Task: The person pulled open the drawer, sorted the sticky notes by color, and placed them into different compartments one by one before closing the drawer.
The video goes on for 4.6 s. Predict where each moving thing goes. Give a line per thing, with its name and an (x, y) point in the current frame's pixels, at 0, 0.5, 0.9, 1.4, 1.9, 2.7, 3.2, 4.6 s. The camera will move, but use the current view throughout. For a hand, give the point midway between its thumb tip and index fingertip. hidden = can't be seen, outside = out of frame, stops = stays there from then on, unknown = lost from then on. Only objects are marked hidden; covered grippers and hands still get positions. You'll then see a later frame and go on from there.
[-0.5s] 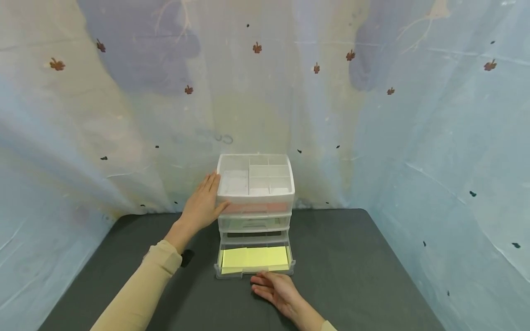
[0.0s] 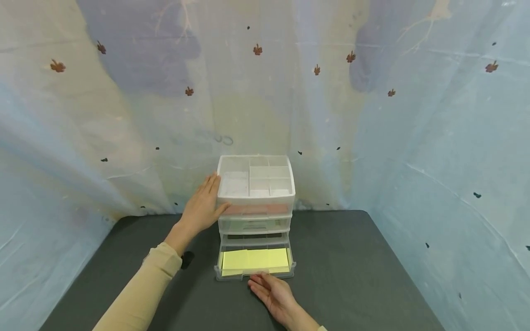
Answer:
clear plastic drawer with yellow sticky notes: (255, 262) (254, 262) (254, 259) (254, 255) (253, 251) (253, 246) (254, 243) (254, 237)
right hand: (255, 275) (254, 274) (253, 271) (254, 266) (252, 262) (252, 254) (252, 249) (252, 239)

